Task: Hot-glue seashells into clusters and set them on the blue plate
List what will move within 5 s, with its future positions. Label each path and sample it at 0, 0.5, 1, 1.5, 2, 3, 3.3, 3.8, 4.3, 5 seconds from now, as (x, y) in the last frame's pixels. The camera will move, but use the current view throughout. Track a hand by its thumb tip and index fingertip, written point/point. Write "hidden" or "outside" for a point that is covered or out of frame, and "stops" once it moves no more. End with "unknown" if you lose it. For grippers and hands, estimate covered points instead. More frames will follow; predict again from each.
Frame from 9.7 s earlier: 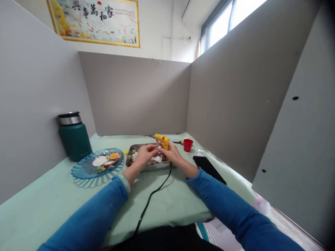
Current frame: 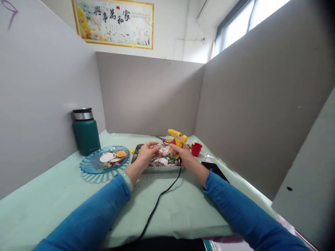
yellow hot glue gun: (178, 137) (171, 142) stops
small white seashell cluster: (160, 146) (163, 149) stops
left hand: (164, 146)/(159, 144) (163, 147)/(163, 147) (163, 149)/(162, 148) (163, 149)/(159, 148) (163, 149)/(160, 149) (163, 149)/(160, 149) (163, 149)/(160, 150) (165, 150)/(160, 150) (165, 149)/(161, 149) (167, 154)/(163, 151)
right hand: (170, 144)/(171, 143) (165, 150)/(167, 147) (165, 150)/(168, 149) stops

